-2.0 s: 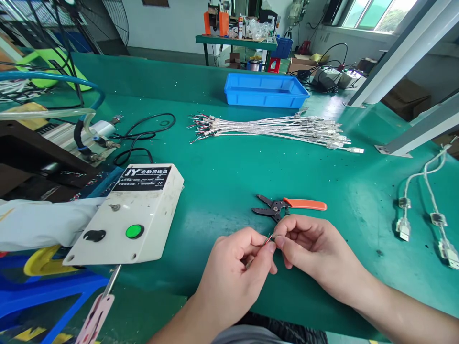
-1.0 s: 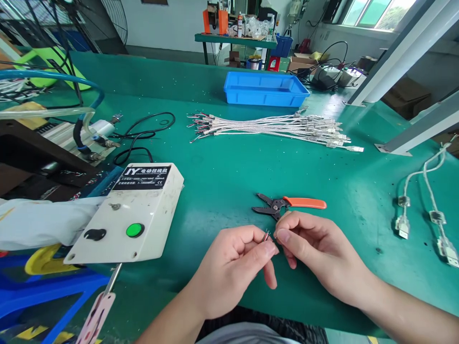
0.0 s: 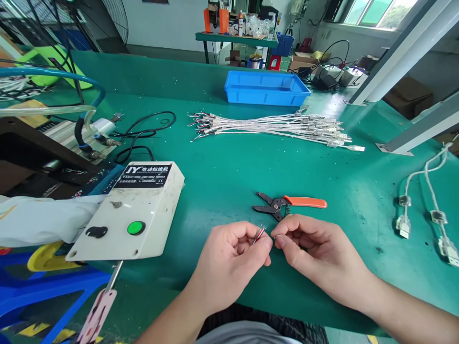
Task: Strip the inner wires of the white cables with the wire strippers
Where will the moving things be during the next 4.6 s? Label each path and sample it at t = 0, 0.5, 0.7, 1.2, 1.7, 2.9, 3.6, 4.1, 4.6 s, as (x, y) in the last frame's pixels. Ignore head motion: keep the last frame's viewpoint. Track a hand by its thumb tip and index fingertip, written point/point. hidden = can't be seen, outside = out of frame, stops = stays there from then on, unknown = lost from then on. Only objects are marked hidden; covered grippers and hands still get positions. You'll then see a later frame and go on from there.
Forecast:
white cable with exposed inner wires: (258, 236) (259, 236) (259, 236) (259, 237) (258, 243) (259, 234) (260, 242) stops
left hand: (270, 235)/(267, 258) (270, 237)/(268, 258) (270, 237)/(268, 258) (270, 238)/(268, 253) (269, 239)/(265, 254) (266, 233)/(265, 248) (268, 238)/(266, 257) stops
right hand: (275, 236)/(272, 247) (275, 238)/(271, 247) (275, 238)/(272, 247) (273, 236)/(274, 247) (270, 237)/(273, 247) (282, 220)/(289, 237) (269, 238)/(271, 247) (271, 241)/(279, 248) (271, 247)/(280, 252)

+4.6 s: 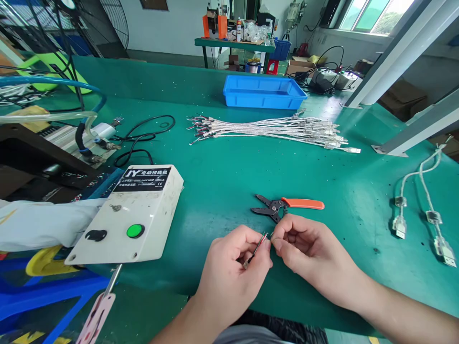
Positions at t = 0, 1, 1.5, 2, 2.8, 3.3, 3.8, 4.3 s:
right hand: (269, 249)/(278, 254) (271, 246)/(280, 251) (269, 251)/(280, 250) (265, 246)/(279, 249) (273, 245)/(282, 254) (272, 246)/(282, 255) (273, 251)/(283, 257) (272, 230)/(271, 244)

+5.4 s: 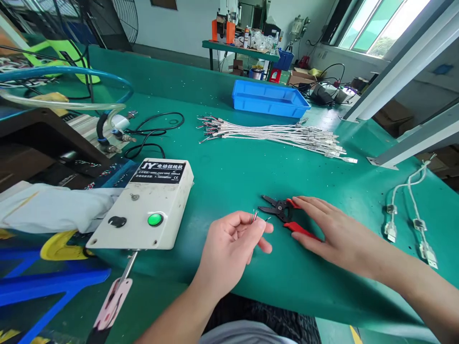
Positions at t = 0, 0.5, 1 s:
left hand: (266, 218)/(269, 233) (261, 216)/(255, 234) (264, 217)/(262, 235)

